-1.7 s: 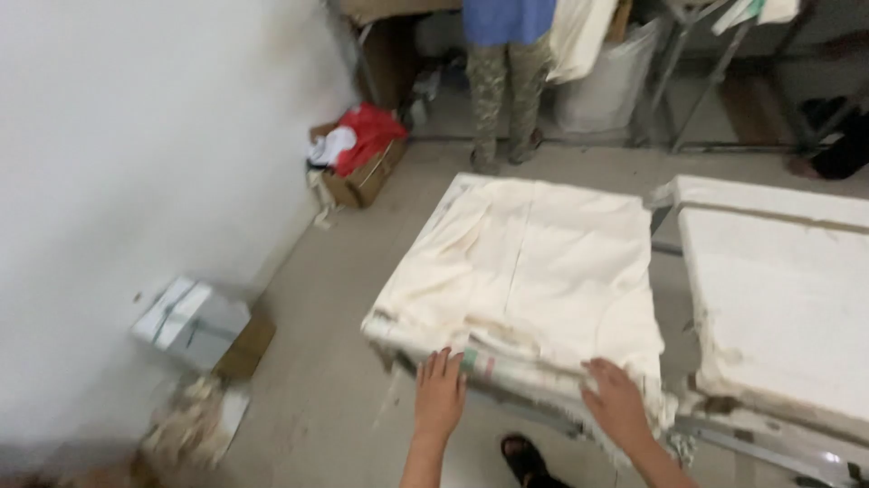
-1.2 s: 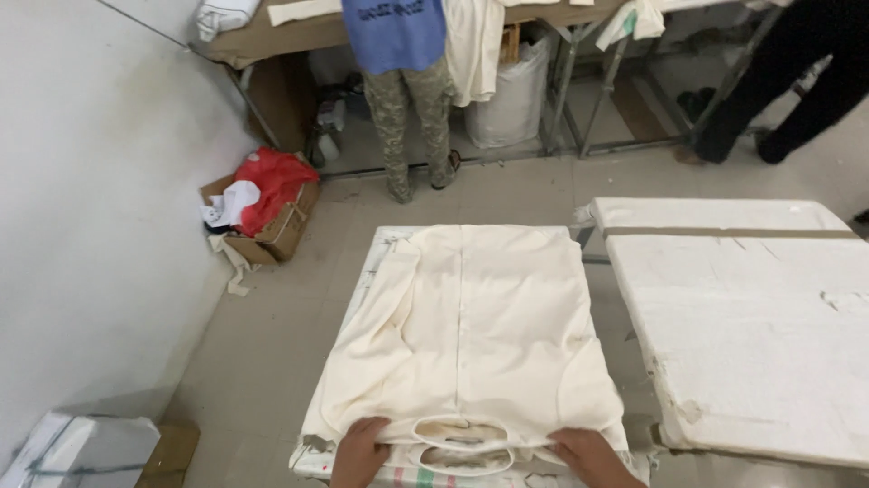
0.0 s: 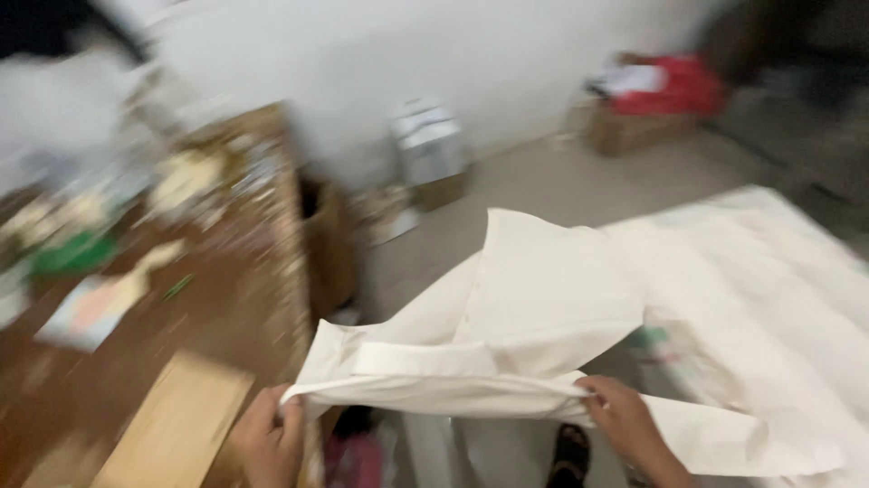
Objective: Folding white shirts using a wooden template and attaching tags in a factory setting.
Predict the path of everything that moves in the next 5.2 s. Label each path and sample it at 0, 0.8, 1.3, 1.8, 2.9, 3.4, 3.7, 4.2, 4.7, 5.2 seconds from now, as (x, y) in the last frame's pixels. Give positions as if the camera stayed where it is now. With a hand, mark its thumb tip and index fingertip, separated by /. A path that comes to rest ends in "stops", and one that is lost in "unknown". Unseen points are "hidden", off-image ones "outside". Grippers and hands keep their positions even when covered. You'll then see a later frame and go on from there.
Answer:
white long-sleeved shirt: (502, 325) outside (141, 482) outside outside outside outside outside outside outside
wooden folding template: (176, 427) (176, 427) (176, 427) (176, 427) (163, 409) (177, 374) (183, 465) outside outside outside
left hand: (290, 397)/(296, 392) outside outside outside outside outside outside outside outside outside
right hand: (585, 396)/(579, 386) (326, 365)/(327, 355) outside outside (156, 405)/(150, 398) (143, 386)/(165, 367) unknown

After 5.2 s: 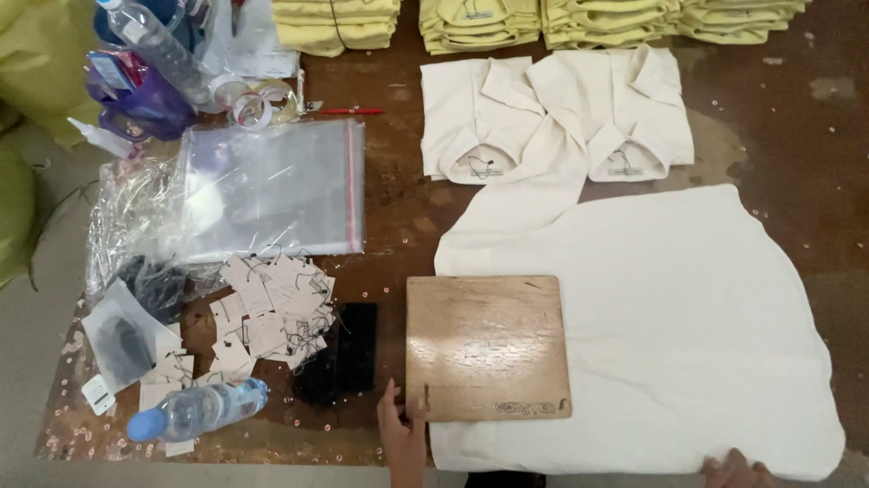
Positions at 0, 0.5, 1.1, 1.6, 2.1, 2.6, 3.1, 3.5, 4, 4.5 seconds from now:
white long-sleeved shirt: (638, 332) (636, 337) (661, 373) (642, 318) (638, 312) (634, 307) (658, 320) (644, 323) (638, 294) (640, 323)
left hand: (418, 401)/(390, 380) (486, 463)/(473, 445) (484, 465)/(456, 429) (496, 438)/(481, 413) (474, 442)/(458, 453) (514, 432)/(497, 443) (576, 387)/(561, 364) (495, 375)/(486, 367) (482, 220)/(460, 206) (488, 264)/(479, 280)
right hand: (712, 455)/(723, 476) (694, 455)/(665, 432) outside/(785, 475) (654, 424)/(659, 405) (778, 394)/(821, 395) (678, 375)/(696, 350) (733, 274)/(711, 252) (777, 371)/(752, 337) (704, 212)/(699, 192) (749, 291)/(750, 277)

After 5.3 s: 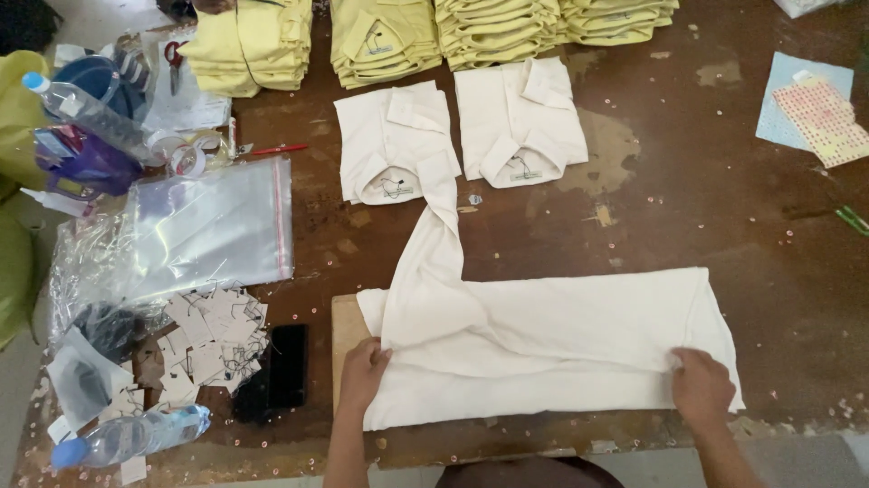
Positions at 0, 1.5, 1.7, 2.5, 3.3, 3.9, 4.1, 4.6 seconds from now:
white long-sleeved shirt: (543, 346) (528, 328) (516, 328) (532, 358) (529, 354) (514, 346) (515, 345) (537, 342)
left hand: (388, 348)/(384, 363) (392, 344)/(383, 358) (389, 343)/(382, 355) (413, 372)/(421, 372) (395, 393)/(403, 397) (462, 393)/(459, 370) (466, 381)/(461, 369) (521, 360)/(506, 329)
right hand: (687, 369)/(676, 352) (460, 230)/(468, 209) (439, 214)/(439, 205) (466, 467)/(502, 455) (485, 377)/(479, 373) (410, 304)/(415, 280) (407, 303)/(415, 274) (579, 303)/(580, 276)

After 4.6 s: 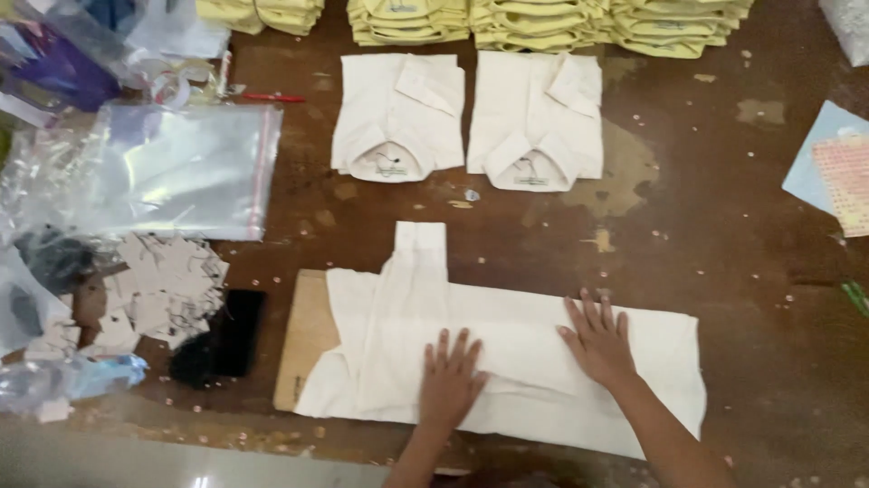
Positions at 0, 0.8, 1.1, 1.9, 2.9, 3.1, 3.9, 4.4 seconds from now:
white long-sleeved shirt: (509, 359) (519, 363) (522, 366) (505, 363) (475, 361) (472, 360) (478, 366) (474, 359)
left hand: (488, 375)/(479, 339) (690, 474)/(672, 420) (696, 480)/(679, 427) (665, 471)/(649, 417) (556, 454)/(534, 446) (552, 454)/(541, 447) (530, 457)/(523, 433) (597, 469)/(578, 425)
right hand: (561, 327)/(568, 298) (671, 356)/(682, 318) (668, 346)/(682, 310) (655, 330)/(651, 325) (626, 404)/(604, 388) (626, 406)/(605, 388) (624, 406)/(603, 386) (610, 390)/(592, 380)

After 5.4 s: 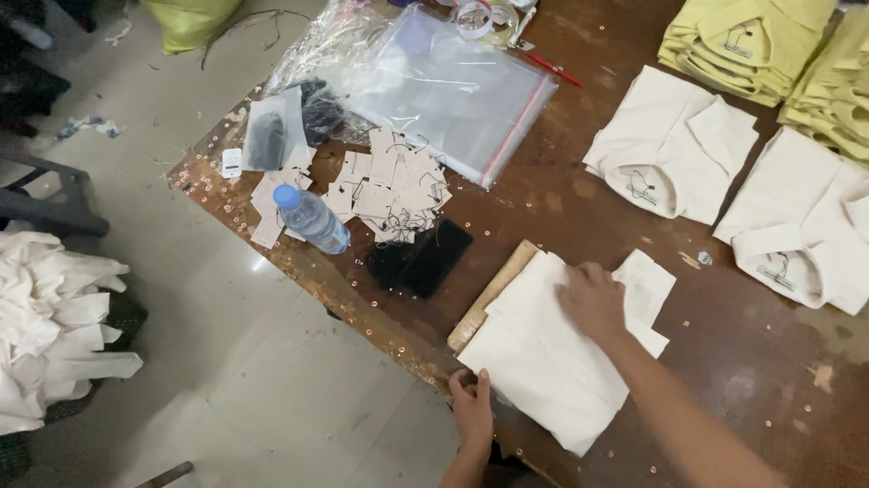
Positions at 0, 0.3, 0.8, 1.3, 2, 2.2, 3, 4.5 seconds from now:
white long-sleeved shirt: (563, 352) (563, 355) (555, 332) (527, 328) (530, 330) (539, 324) (529, 298) (549, 305)
wooden folding template: (493, 294) (493, 294) (625, 439) (609, 444) (600, 444) (629, 427) (770, 441) (758, 411)
left hand: (480, 369)/(469, 371) (484, 348)/(472, 348) (518, 437)/(533, 431) (537, 408)/(511, 390) (523, 407)/(510, 403) (549, 409)/(541, 399) (563, 404)/(538, 393) (426, 202)/(423, 176)
right hand: (563, 287)/(568, 273) (588, 311)/(599, 310) (681, 343)/(678, 347) (631, 367)/(628, 334) (685, 410)/(689, 399) (642, 438)/(636, 438) outside (503, 317)/(513, 292)

